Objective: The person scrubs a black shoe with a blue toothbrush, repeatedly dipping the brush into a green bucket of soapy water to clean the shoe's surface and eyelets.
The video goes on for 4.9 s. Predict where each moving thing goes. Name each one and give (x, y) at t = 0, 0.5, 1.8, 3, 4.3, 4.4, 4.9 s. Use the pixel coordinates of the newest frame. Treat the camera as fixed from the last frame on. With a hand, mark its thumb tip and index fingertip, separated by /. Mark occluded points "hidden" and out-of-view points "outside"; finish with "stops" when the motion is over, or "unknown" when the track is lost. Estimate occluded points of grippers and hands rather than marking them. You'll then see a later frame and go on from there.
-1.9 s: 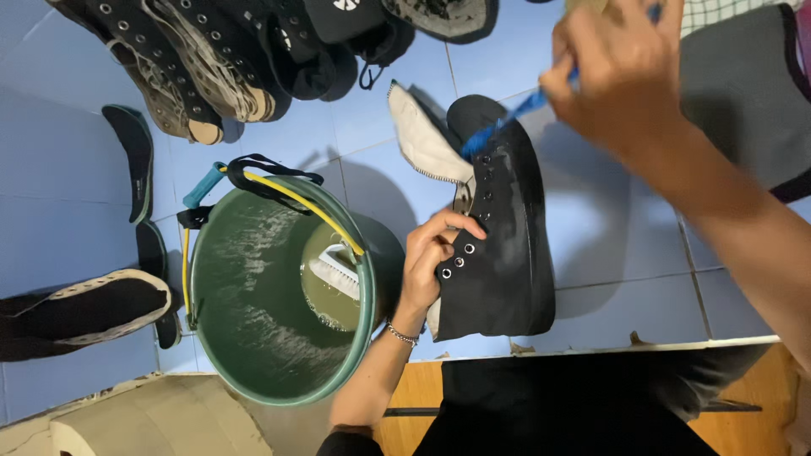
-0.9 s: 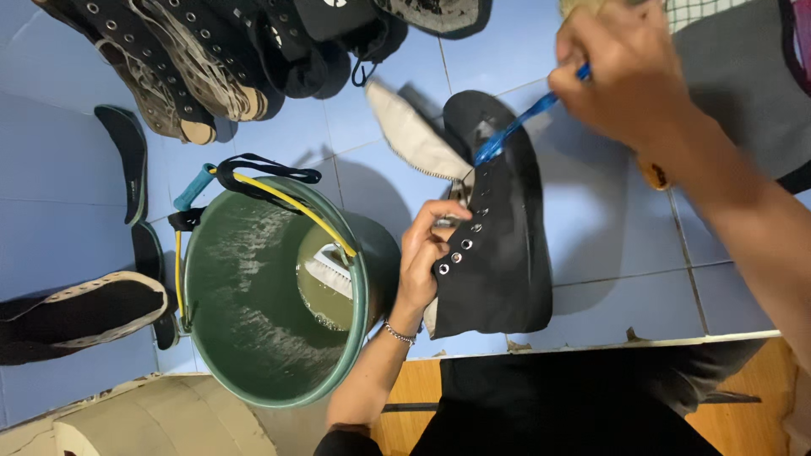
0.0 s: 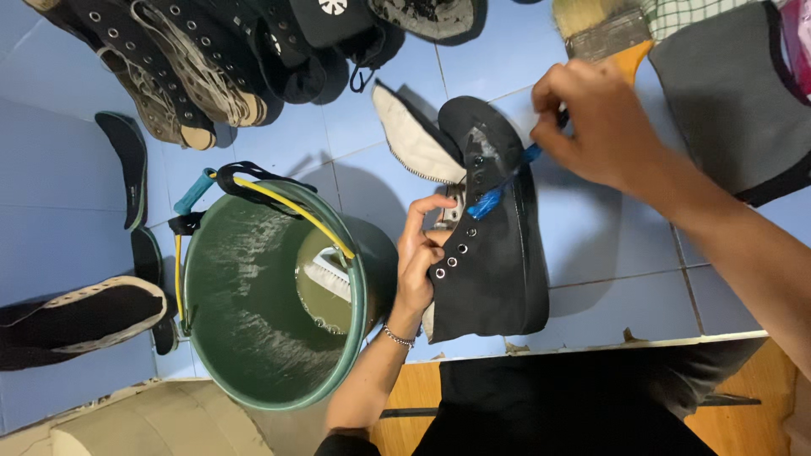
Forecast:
blue toothbrush: (531, 155) (527, 175) (552, 152) (538, 179) (541, 165) (553, 134) (543, 151)
left hand: (443, 260)/(454, 215) (442, 257)/(456, 223) (490, 249)/(461, 180) (490, 254)/(465, 181) (483, 253)/(453, 170) stops
right hand: (550, 129)/(543, 116) (546, 143)/(546, 143) (572, 117)/(565, 110) (550, 148)/(544, 144) (554, 135)/(545, 123) (576, 106)/(574, 100) (560, 123)/(553, 116)

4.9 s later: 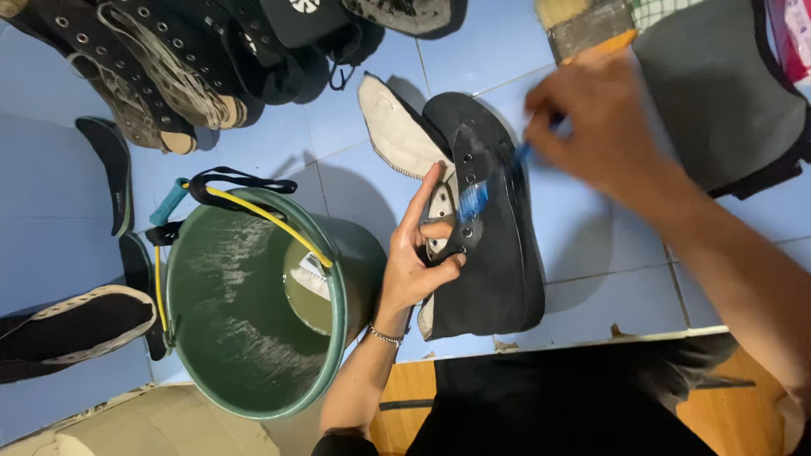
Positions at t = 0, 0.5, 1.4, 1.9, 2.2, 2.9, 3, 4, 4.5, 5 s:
blue toothbrush: (525, 149) (531, 154) (526, 170) (508, 200) (514, 184) (511, 137) (521, 137) (510, 164) (497, 189) (496, 222)
left hand: (465, 254)/(436, 172) (462, 255)/(440, 179) (442, 255)/(440, 181) (442, 259)/(444, 180) (434, 251)/(444, 184) (429, 244)/(436, 181) (429, 247)/(437, 182) (425, 246)/(441, 184) (419, 237)/(440, 182) (416, 236)/(440, 182)
right hand: (541, 120)/(533, 113) (552, 117)/(544, 115) (541, 130)/(537, 125) (515, 160)/(519, 162) (522, 148)/(521, 143) (524, 100)/(516, 84) (540, 92)/(534, 87) (529, 132)/(525, 122) (515, 143)/(513, 147) (504, 179)/(504, 192)

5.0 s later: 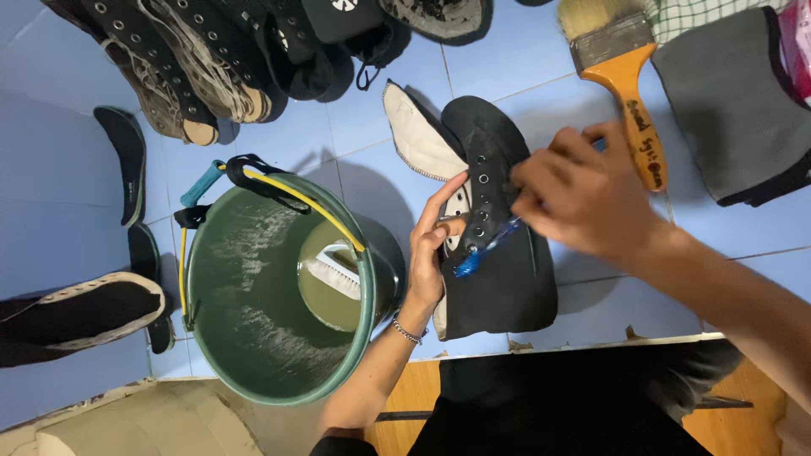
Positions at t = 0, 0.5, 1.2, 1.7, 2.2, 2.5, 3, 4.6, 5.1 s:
blue toothbrush: (520, 219) (551, 167) (624, 103) (531, 109) (305, 210) (282, 292) (346, 294) (325, 287) (364, 274)
black high-top shoe with white tongue lining: (501, 229) (500, 227) (532, 214) (400, 187) stops
green bucket with yellow handle: (288, 289) (288, 289) (288, 289) (288, 289) (288, 289) (279, 293) (285, 281) (269, 288) (280, 287)
left hand: (443, 229)/(465, 180) (447, 231)/(463, 179) (517, 255)/(523, 202) outside/(459, 408) outside/(297, 454) (238, 443)/(293, 399) (260, 418)/(307, 403) (247, 449)/(299, 403) (226, 455)/(293, 403)
right hand: (530, 178)/(529, 190) (580, 131)/(578, 130) (626, 137)/(616, 156) (560, 159)/(537, 121) (360, 227)/(323, 195) (321, 298)/(300, 286) (375, 306)/(355, 298) (383, 327)/(322, 277) (422, 303)/(365, 266)

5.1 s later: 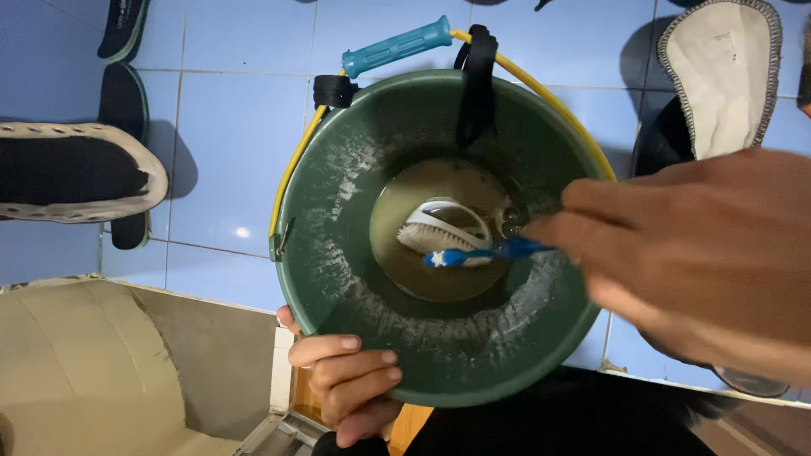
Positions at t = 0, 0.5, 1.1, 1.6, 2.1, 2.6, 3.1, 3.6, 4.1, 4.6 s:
blue toothbrush: (520, 248) (698, 215) outside (785, 268) (775, 247) (741, 268) (715, 274) (691, 286) (664, 272) (681, 275)
black high-top shoe with white tongue lining: (703, 139) (703, 139) (703, 139) (755, 250) (694, 236) (675, 244) (672, 247) (677, 249) (667, 246) (657, 238)
green bucket with yellow handle: (444, 238) (429, 237) (415, 236) stops
right hand: (601, 310)/(531, 240) outside/(740, 193) outside outside/(806, 260) outside/(807, 234) outside/(759, 265) (787, 301)/(730, 270) (768, 314)/(724, 293) (733, 316)/(697, 275) (757, 304)/(721, 274)

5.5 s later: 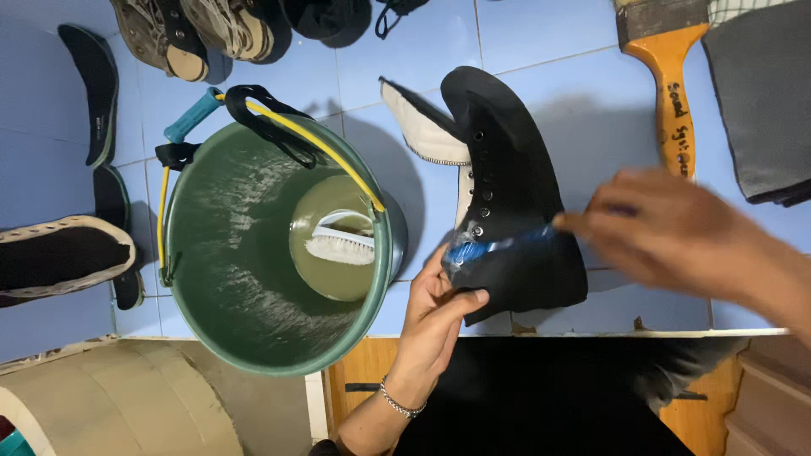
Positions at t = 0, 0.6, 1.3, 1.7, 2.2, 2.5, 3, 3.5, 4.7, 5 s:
blue toothbrush: (539, 234) (537, 246) (552, 180) (544, 190) (549, 220) (556, 218) (560, 200) (566, 165) (561, 199) (565, 213)
black high-top shoe with white tongue lining: (513, 206) (507, 205) (514, 208) (519, 207) (519, 204) (523, 200) (531, 200) (539, 194) (559, 187) (565, 186)
left hand: (489, 299)/(471, 237) (396, 235)/(465, 210) (393, 240)/(468, 210) (396, 234)/(475, 200) (400, 230)/(478, 196) (400, 227)/(482, 192) (403, 236)/(487, 194) (409, 225)/(500, 188) (420, 225)/(496, 168) (419, 224)/(501, 163)
right hand: (596, 238)/(561, 225) (595, 248)/(558, 241) (582, 175)/(572, 163) (579, 182)/(560, 170) (584, 219)/(579, 214) (592, 211)/(570, 207) (591, 191)/(582, 184) (603, 152)/(591, 151) (600, 191)/(581, 181) (595, 202)/(586, 193)

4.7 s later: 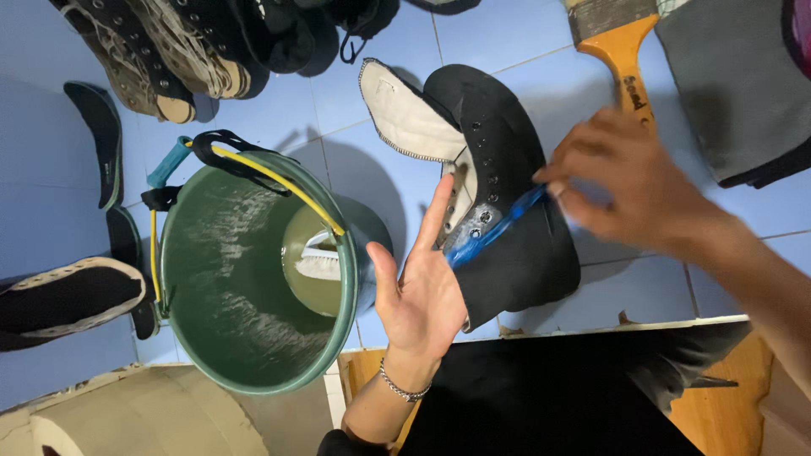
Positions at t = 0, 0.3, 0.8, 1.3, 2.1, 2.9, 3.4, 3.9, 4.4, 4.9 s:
blue toothbrush: (523, 205) (529, 218) (564, 190) (575, 192) (567, 194) (564, 193) (569, 197) (553, 221) (572, 178) (539, 203)
black high-top shoe with white tongue lining: (504, 199) (512, 197) (522, 193) (536, 186) (520, 194) stops
left hand: (370, 249)/(450, 184) (372, 248)/(456, 178) (379, 247)/(455, 178) (469, 235)/(481, 180) (498, 266)/(477, 186) (488, 278)/(468, 185) (481, 277)/(459, 189) (479, 285)/(457, 193) (475, 282)/(463, 193) (474, 281)/(465, 192)
right hand: (559, 194)/(541, 186) (556, 206)/(547, 197) (604, 178)/(598, 167) (606, 183)/(599, 176) (611, 175)/(604, 169) (594, 188)/(589, 185) (604, 186)/(597, 179) (585, 214)/(575, 204) (606, 160)/(599, 162) (574, 190)/(568, 188)

